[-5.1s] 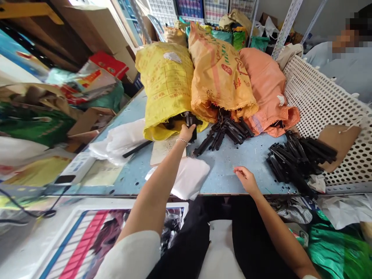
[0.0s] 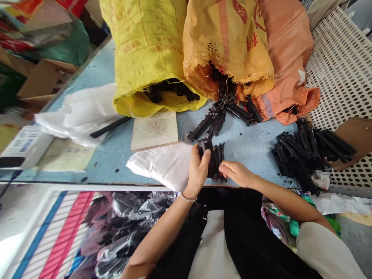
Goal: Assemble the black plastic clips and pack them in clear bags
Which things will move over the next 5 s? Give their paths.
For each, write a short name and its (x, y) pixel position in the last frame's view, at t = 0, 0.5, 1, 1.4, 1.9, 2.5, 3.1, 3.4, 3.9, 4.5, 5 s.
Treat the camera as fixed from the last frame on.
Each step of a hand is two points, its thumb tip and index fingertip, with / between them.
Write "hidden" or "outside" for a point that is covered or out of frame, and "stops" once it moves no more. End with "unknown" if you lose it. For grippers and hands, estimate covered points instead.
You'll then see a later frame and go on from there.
black plastic clip: (208, 155) (228, 163) (228, 163) (228, 163) (228, 163) (228, 163) (228, 163) (231, 165) (244, 162) stops
black plastic clip: (240, 113) (240, 115) (227, 162) (214, 160) (215, 157) (232, 160) stops
black plastic clip: (253, 109) (253, 109) (253, 109) (253, 109) (251, 106) (233, 168) (216, 168) (207, 163) (220, 161) stops
black plastic clip: hidden (217, 123) (217, 123) (217, 123) (217, 123) (217, 123) (217, 123) (217, 123) (219, 127) (224, 170) (217, 171)
left hand: (210, 150)/(205, 144) (214, 158)/(214, 145) (230, 163)/(227, 147) (220, 153)/(221, 147) (215, 155)/(213, 149) (238, 158)/(238, 165) (218, 158)/(219, 155) (206, 154)/(204, 149) (202, 147)/(208, 142) (225, 168)/(228, 160) unknown
right hand: (219, 165)/(220, 173) (242, 125)/(246, 126) (233, 156)/(237, 153) (221, 189)/(228, 181) (254, 114)/(256, 110) (242, 162)/(243, 153) (219, 188)/(223, 191) (221, 154)/(221, 158) (223, 132)/(216, 129) (229, 163)/(234, 164) (219, 183)/(223, 193)

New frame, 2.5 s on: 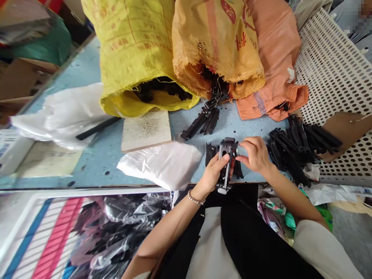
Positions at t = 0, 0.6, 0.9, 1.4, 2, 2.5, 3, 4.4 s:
black plastic clip: (221, 157) (221, 157) (224, 161) (236, 158) stops
black plastic clip: (227, 163) (210, 164) (201, 161) (215, 158) stops
black plastic clip: (210, 122) (210, 122) (210, 122) (213, 124) (218, 166) (212, 168) (206, 169) (195, 172)
left hand: (231, 154)/(232, 161) (212, 154)/(213, 152) (200, 152)/(198, 147) (196, 145)/(202, 140) (219, 164)/(222, 156) unknown
right hand: (236, 158)/(237, 149) (213, 184)/(218, 187) (216, 151)/(216, 155) (217, 129)/(210, 126) (223, 159)/(229, 160) (214, 179)/(219, 189) (210, 194)/(211, 172) (203, 176)/(193, 190)

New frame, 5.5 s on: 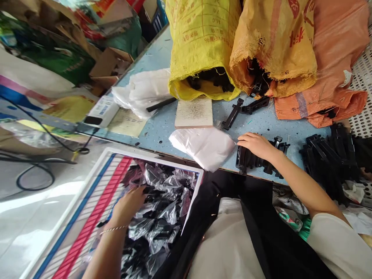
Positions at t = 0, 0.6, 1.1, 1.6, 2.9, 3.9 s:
black plastic clip: (259, 152) (259, 152) (259, 152) (259, 152) (252, 153) (233, 163)
black plastic clip: (244, 157) (248, 162) (230, 165) (230, 157) hidden hidden
clear plastic bag: hidden (214, 147) (217, 144) (223, 148) hidden hidden
left hand: (148, 191)/(148, 192) (214, 145)/(214, 148) (210, 148)/(215, 143) (220, 170)/(234, 158) (161, 178)/(159, 180) (213, 148)/(214, 153)
right hand: (248, 143)/(237, 145) (249, 175)/(248, 178) (234, 173)/(232, 174) (233, 168)/(232, 173) (251, 159)/(257, 148) (239, 172)/(236, 173)

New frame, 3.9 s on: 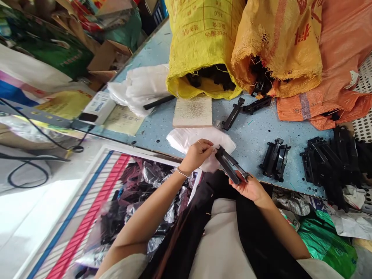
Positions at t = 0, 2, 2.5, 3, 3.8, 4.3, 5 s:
black plastic clip: (270, 157) (257, 161) (254, 161) (233, 176) (218, 156) (159, 189) hidden
clear plastic bag: hidden hidden (214, 145) (217, 148) (217, 151) (165, 178) hidden
left hand: (211, 149)/(213, 154) (157, 176)/(154, 180) (216, 152)/(216, 158) (213, 151)/(214, 152) (226, 185)/(237, 175) (140, 184)/(149, 176) (147, 186)/(145, 185)
right hand: (238, 175)/(235, 175) (265, 155)/(259, 152) (261, 170)/(259, 169) (244, 183)/(239, 188) (228, 179)/(226, 172) (259, 164)/(251, 156) (286, 160)/(285, 157)

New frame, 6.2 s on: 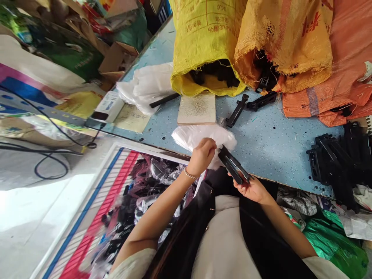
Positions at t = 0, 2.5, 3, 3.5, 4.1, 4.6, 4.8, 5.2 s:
black plastic clip: (237, 111) (237, 111) (237, 111) (237, 111) (246, 117) (265, 151) (267, 144) (271, 133)
white crate with red and blue stripes: (131, 211) (81, 246) (105, 247) (153, 178) stops
right hand: (241, 175)/(235, 174) (200, 179)/(196, 177) (201, 170)/(203, 166) (203, 184)/(198, 182) (264, 151)/(260, 145) (277, 141)/(274, 149) (280, 139)/(271, 150) (262, 154)/(256, 170)

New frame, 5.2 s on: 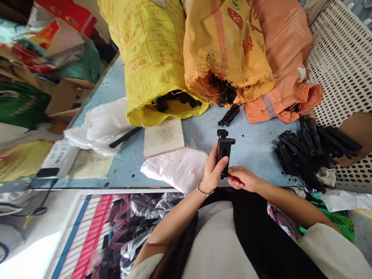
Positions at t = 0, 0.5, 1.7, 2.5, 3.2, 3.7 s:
black plastic clip: (224, 153) (218, 154) (228, 164) stops
black plastic clip: (229, 115) (229, 115) (216, 164) (215, 161) (224, 169) (224, 169)
black plastic clip: hidden hidden hidden (225, 93) (212, 138) (212, 153)
left hand: (227, 154)/(226, 153) (221, 148)/(225, 152) (220, 152)/(224, 145) (217, 154)/(217, 149) (213, 133)/(215, 133) (216, 143)/(216, 148)
right hand: (228, 169)/(229, 184) (226, 172)/(228, 178) (224, 150)/(229, 148) (219, 127)/(223, 133) (219, 152)/(222, 145) (218, 139)/(221, 152)

